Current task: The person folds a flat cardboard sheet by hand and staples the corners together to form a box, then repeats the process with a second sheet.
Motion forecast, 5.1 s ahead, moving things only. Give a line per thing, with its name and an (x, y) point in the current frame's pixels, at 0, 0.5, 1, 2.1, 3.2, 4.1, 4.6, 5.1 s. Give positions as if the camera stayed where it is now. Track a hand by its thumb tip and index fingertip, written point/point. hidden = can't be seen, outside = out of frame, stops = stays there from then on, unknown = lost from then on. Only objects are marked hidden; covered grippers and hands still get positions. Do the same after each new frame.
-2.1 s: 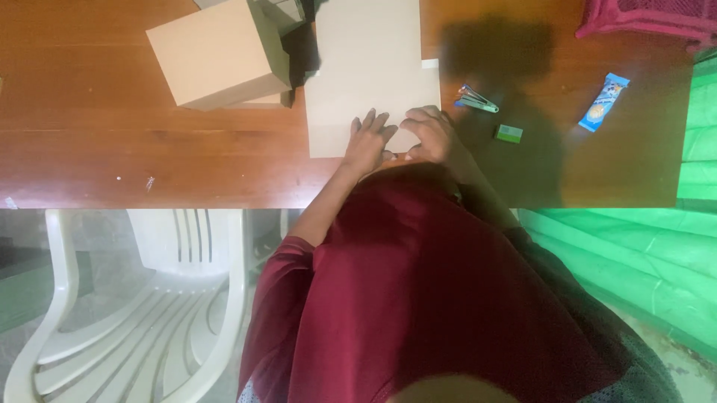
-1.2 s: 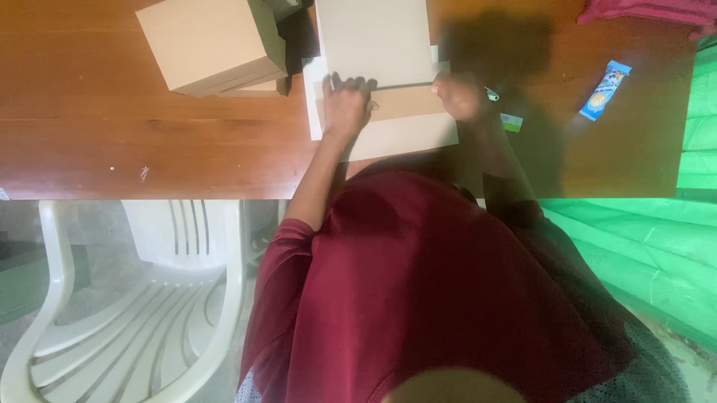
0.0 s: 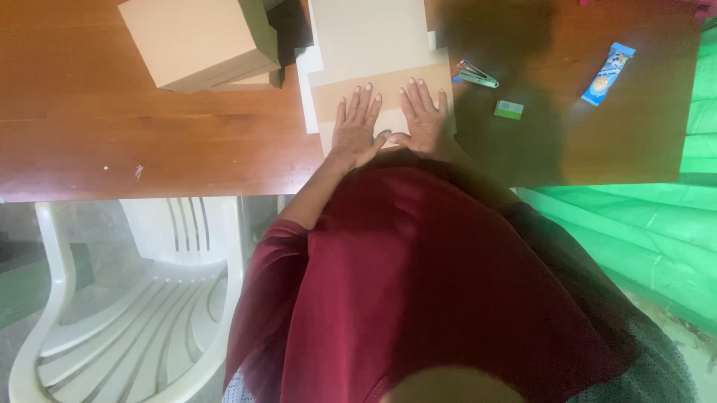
brown cardboard box sheet: (375, 62) (371, 60) (378, 64) (373, 78) (370, 65) (378, 67) (375, 71) (375, 73)
left hand: (390, 132)/(378, 94) (367, 140)/(352, 103) (361, 135)/(348, 92) (367, 95)/(372, 86) (341, 96)/(336, 88) (342, 97)/(321, 80) (389, 147)/(376, 104) (367, 143)/(377, 109)
right hand: (392, 140)/(406, 91) (409, 120)/(429, 74) (408, 101)/(410, 74) (423, 128)/(424, 126) (394, 20)/(392, 2) (374, 135)/(383, 85) (376, 134)/(384, 87) (380, 150)/(394, 97)

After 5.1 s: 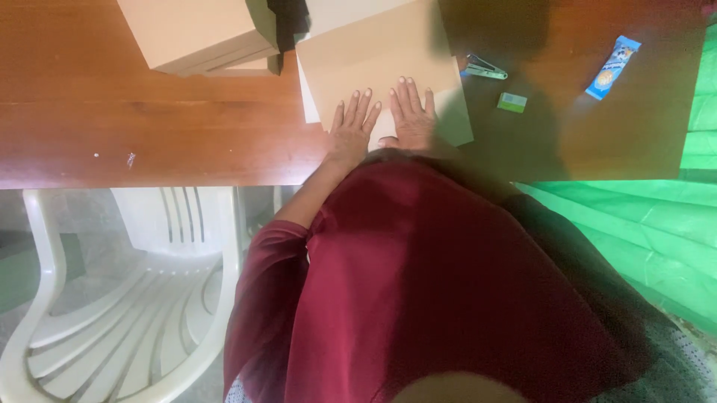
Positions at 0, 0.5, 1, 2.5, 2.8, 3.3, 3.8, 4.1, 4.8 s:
brown cardboard box sheet: (375, 65) (380, 61) (376, 57) (394, 35) (394, 37) (392, 47) (388, 39) (387, 39) (387, 47)
left hand: (366, 138)/(377, 103) (369, 159)/(354, 113) (357, 126)/(321, 82) (331, 31)/(326, 14) (316, 42)/(321, 27) (356, 75)/(337, 45) (365, 77)/(320, 47) (362, 77)/(323, 53) (393, 122)/(385, 86)
right hand: (380, 145)/(394, 90) (412, 131)/(435, 81) (417, 65)/(444, 14) (449, 74)/(453, 66) (450, 61)/(451, 57) (434, 73)/(449, 65) (430, 60)/(454, 46) (402, 98)/(429, 61) (387, 140)/(398, 86)

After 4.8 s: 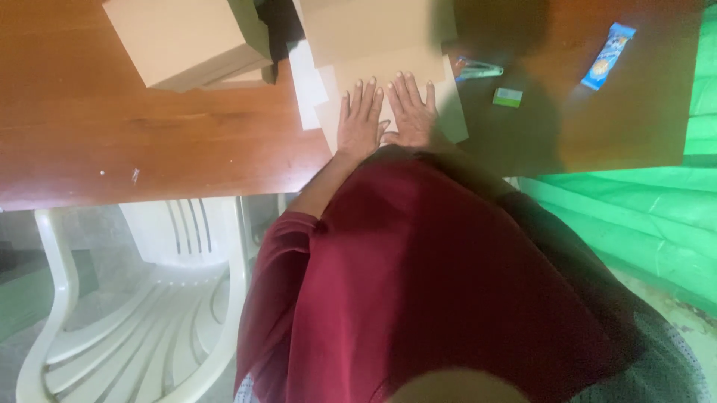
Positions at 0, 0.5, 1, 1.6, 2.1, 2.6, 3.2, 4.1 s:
brown cardboard box sheet: (379, 47) (380, 47) (378, 47) (374, 35) (386, 28) (391, 38) (395, 29) (388, 21)
left hand: (388, 122)/(379, 86) (388, 120)/(376, 84) (375, 122)/(359, 93) (369, 114)/(354, 87) (369, 85)/(341, 60) (351, 84)/(339, 78) (360, 78)/(353, 64) (354, 56)/(346, 51)
right hand: (384, 141)/(392, 86) (387, 138)/(396, 83) (392, 123)/(416, 75) (398, 80)/(414, 50) (426, 68)/(446, 40) (438, 65)/(455, 50) (448, 31)/(454, 34) (431, 56)/(436, 45)

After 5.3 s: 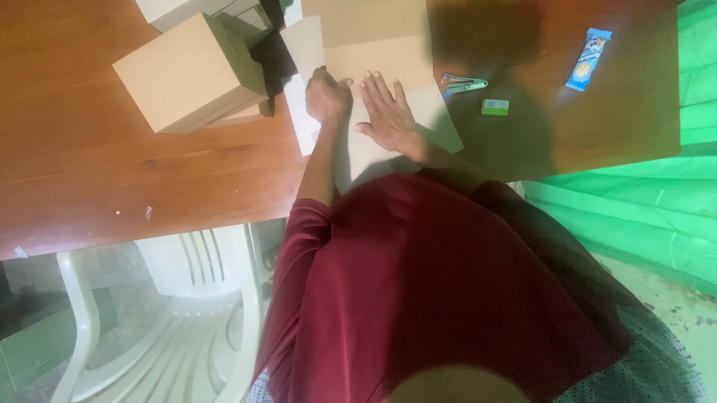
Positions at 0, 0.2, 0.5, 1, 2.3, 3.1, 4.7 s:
brown cardboard box sheet: (374, 45) (370, 51) (367, 51) (373, 38) (379, 29) (376, 48) (355, 55)
left hand: (349, 81)/(328, 73) (347, 85)/(326, 72) (340, 88)/(325, 80) (339, 88)/(328, 78) (338, 78)/(335, 76) (371, 93)/(346, 45) (333, 88)/(342, 93)
right hand: (355, 127)/(363, 82) (363, 128)/(375, 82) (382, 122)/(399, 78) (341, 130)/(353, 80) (426, 53)/(431, 44) (364, 95)/(362, 76) (396, 109)/(403, 107)

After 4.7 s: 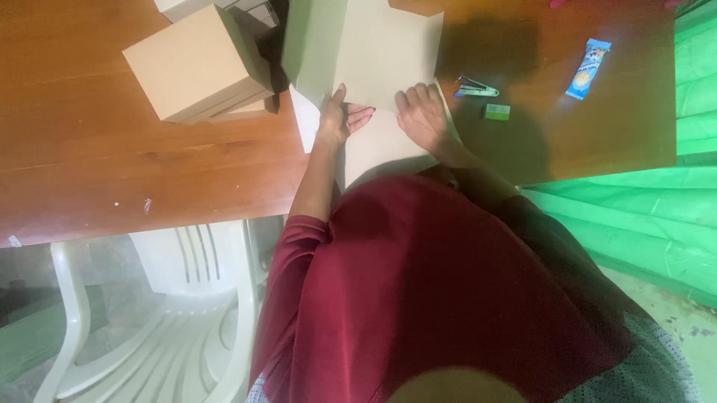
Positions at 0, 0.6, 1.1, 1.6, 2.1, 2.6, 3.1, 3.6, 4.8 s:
brown cardboard box sheet: (364, 54) (359, 58) (354, 61) (349, 68) (347, 71) (346, 67) (347, 64) (346, 64) (341, 64)
left hand: (341, 86)/(348, 91) (329, 88)/(372, 109) (389, 108)/(384, 103) (372, 117)/(379, 101) (372, 109)/(378, 101) (371, 104)/(371, 92) (381, 108)/(369, 94) (382, 104)/(367, 89) (395, 104)/(385, 68)
right hand: (402, 108)/(408, 106) (411, 114)/(412, 113) (410, 112)/(411, 110) (405, 125)/(404, 108) (407, 112)/(406, 110) (404, 100)/(407, 96) (399, 102)/(404, 92) (397, 102)/(407, 80) (392, 51)/(391, 20)

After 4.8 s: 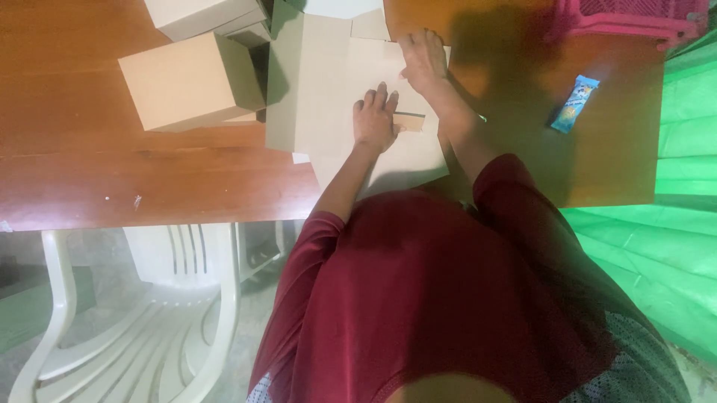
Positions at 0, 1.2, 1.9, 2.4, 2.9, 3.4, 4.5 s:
left hand: (401, 129)/(393, 92) (399, 127)/(391, 92) (400, 128)/(391, 93) (400, 127)/(391, 93) (396, 119)/(400, 101) stops
right hand: (402, 74)/(403, 44) (430, 65)/(426, 46) (442, 66)/(438, 55) (441, 93)/(430, 81) (431, 132)/(425, 105) (433, 137)/(430, 132) (428, 119)/(433, 105)

